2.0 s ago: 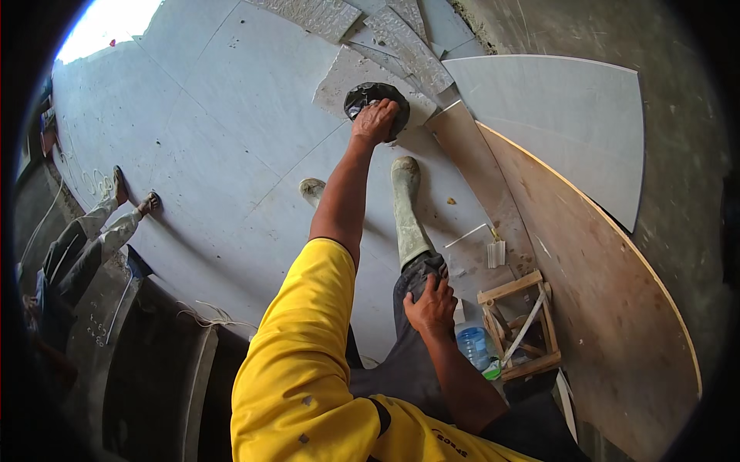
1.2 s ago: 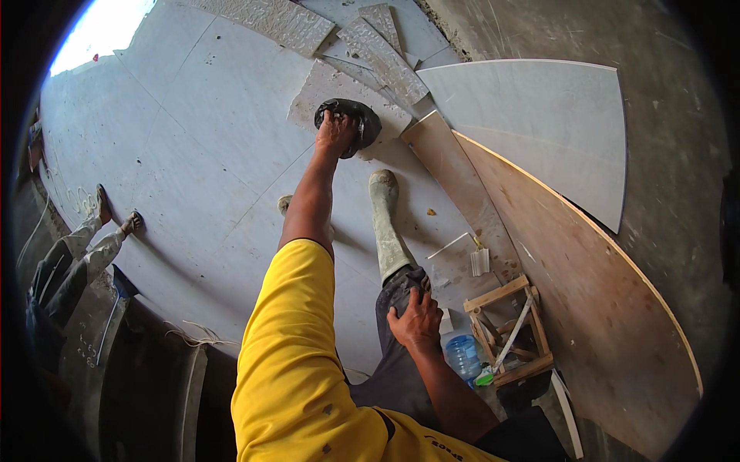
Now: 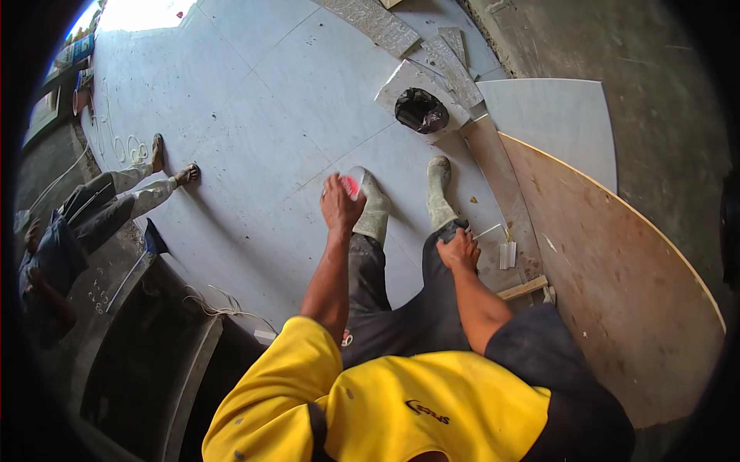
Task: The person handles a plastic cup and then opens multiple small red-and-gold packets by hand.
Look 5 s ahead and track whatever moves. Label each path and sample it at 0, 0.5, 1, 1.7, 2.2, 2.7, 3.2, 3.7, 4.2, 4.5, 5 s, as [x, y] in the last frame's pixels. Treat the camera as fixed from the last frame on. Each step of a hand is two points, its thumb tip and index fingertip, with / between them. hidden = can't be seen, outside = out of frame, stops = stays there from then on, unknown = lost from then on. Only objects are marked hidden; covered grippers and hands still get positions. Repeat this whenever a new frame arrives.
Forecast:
clear plastic water cup with red label: [350, 185] [320, 249] [336, 246] [347, 242] [267, 261] [64, 285] hidden hidden hidden hidden hidden
left hand: [359, 189]/[335, 170] [329, 255]/[304, 241] [344, 256]/[320, 241] [356, 245]/[333, 228] [282, 265]/[247, 249] [75, 278]/[46, 278] unknown
right hand: [443, 239]/[460, 228] [413, 108]/[415, 109] [419, 110]/[421, 112] [454, 107]/[458, 108] [288, 131]/[281, 132] unknown

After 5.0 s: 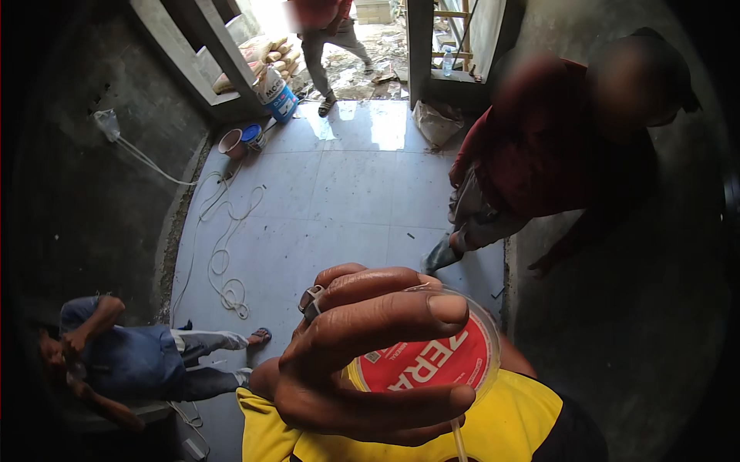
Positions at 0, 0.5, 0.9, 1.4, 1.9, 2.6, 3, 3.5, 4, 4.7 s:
clear plastic water cup with red label: [428, 352] [434, 62] [415, 7] outside outside outside outside outside outside [358, 46]
thin clear drinking straw: [459, 441] [430, 65] outside outside outside outside outside outside outside hidden
left hand: [452, 411]/[470, 402] [428, 68]/[444, 65] [415, 14]/outside outside outside outside outside outside outside [362, 47]/[359, 45]
right hand: [471, 313]/[471, 308] [450, 275]/[450, 275] [439, 250]/[441, 253] [437, 164]/[438, 167] [371, 84]/[373, 92] [374, 52]/[378, 58] [372, 58]/[377, 64] [357, 42]/[362, 46] [358, 38]/[361, 40] [385, 66]/[391, 68]

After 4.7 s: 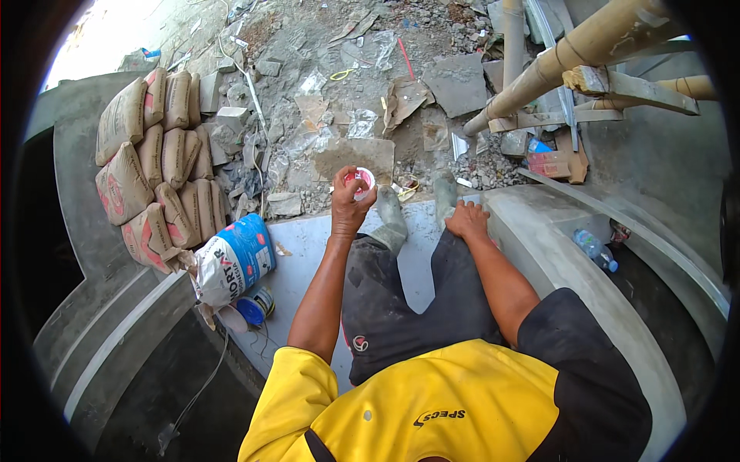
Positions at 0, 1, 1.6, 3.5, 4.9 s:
clear plastic water cup with red label: [361, 184] [327, 78] [320, 73] [354, 74] [370, 73]
left hand: [374, 187]/[365, 184] [333, 71]/[325, 70] [334, 84]/[304, 51] [384, 66]/[365, 50] [397, 86]/[359, 57]
right hand: [452, 216]/[464, 203] [364, 92]/[352, 47] [314, 90]/[311, 63] [352, 73]/[350, 66] [364, 45]/[360, 43]

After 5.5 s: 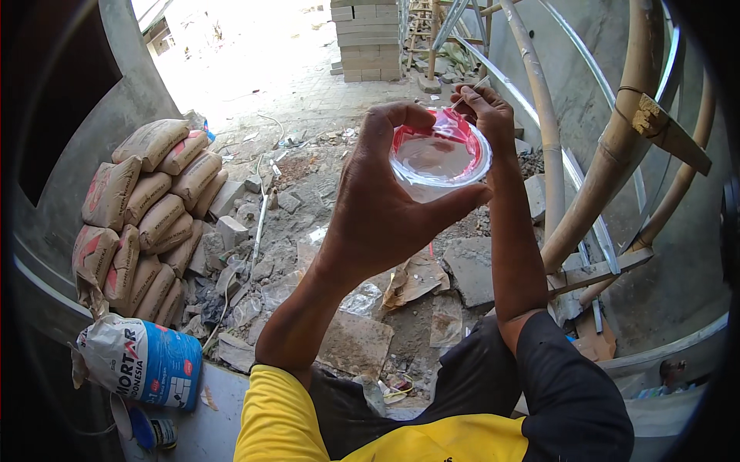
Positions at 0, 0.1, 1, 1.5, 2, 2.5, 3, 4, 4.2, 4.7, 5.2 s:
clear plastic water cup with red label: [438, 156] [471, 199] [558, 374] [573, 385] [571, 397] [493, 391] [459, 381] [518, 338] [539, 339] [493, 320] [467, 292]
left hand: [475, 200]/[427, 123] [504, 253]/[462, 145] [534, 398]/[553, 362] [532, 403]/[562, 367] [522, 411]/[562, 378] [512, 403]/[555, 369] [449, 405]/[498, 293] [537, 347]/[543, 291] [514, 367]/[533, 324] [519, 387]/[545, 340] [524, 382]/[541, 323]
right hand: [465, 86]/[459, 86] [452, 99]/[446, 102] [431, 185]/[430, 185] [446, 221]/[447, 220] [468, 249]/[467, 248] [467, 254]/[469, 251] [468, 250]/[472, 247] [462, 252]/[466, 254] [468, 253]/[468, 251] stops

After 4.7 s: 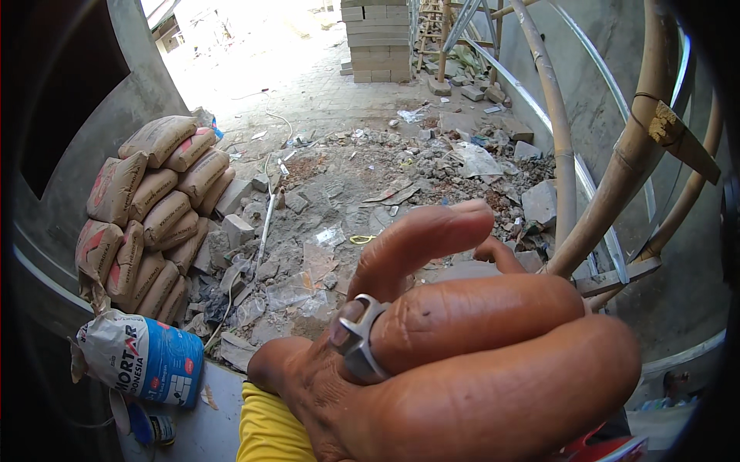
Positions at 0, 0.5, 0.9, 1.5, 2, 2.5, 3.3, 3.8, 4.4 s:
clear plastic water cup with red label: [520, 346] [493, 314] [489, 286] [531, 360] [403, 139] [407, 149] [397, 151] [395, 145] [353, 139]
thin clear drinking straw: hidden hidden hidden hidden hidden hidden [436, 98] [433, 100] [495, 121]
red plastic lid film piece: hidden hidden hidden hidden hidden hidden [414, 112] [415, 109] [455, 91]
left hand: [540, 414]/[579, 372] [545, 408]/[575, 353] [542, 417]/[566, 361] [497, 421]/[485, 325] [432, 160]/[393, 109] [427, 167]/[397, 127] [425, 156]/[398, 116] [427, 158]/[398, 115] [373, 112]/[344, 105]
right hand: [478, 259]/[478, 256] [479, 261]/[482, 259] [479, 264]/[480, 260] [473, 256]/[474, 256] [470, 118]/[466, 112] [407, 142]/[422, 123] [411, 105]/[418, 111] [406, 107]/[403, 110] [445, 78]/[446, 73]

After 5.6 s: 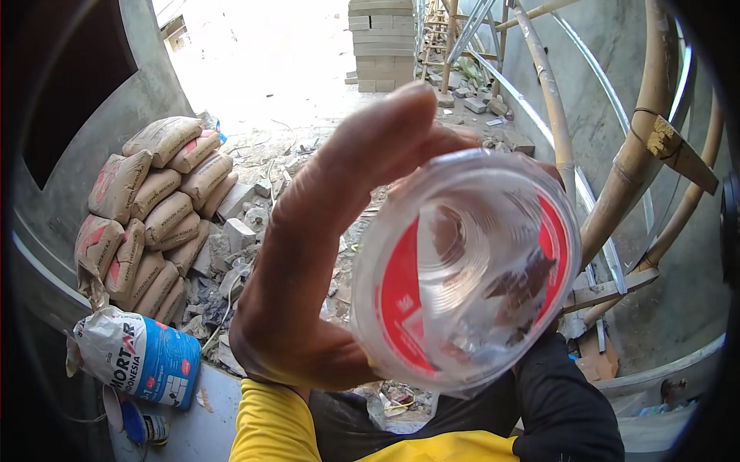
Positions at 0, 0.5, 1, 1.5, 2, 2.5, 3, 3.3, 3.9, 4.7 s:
clear plastic water cup with red label: [465, 266] [540, 337] [529, 354] [544, 343] [388, 101] [401, 140] [397, 137] [404, 144] [401, 150] [366, 118]
thin clear drinking straw: hidden [592, 283] [570, 243] [487, 164] [442, 130] [493, 123] hidden hidden hidden [446, 141]
left hand: [474, 329]/[397, 33] [409, 383]/[469, 371] [444, 367]/[516, 310] [443, 384]/[519, 298] [450, 153]/[390, 81] [422, 171]/[389, 108] [421, 157]/[377, 109] [421, 164]/[381, 115] [423, 177]/[386, 109] [415, 136]/[342, 96]
right hand: [453, 297]/[426, 204] [417, 355]/[388, 260] [433, 357]/[401, 232] [460, 359]/[438, 197] [399, 156]/[434, 95] [463, 128]/[464, 124] [401, 164]/[405, 136] [392, 174]/[397, 148] [432, 139]/[431, 123] [402, 174]/[396, 114]

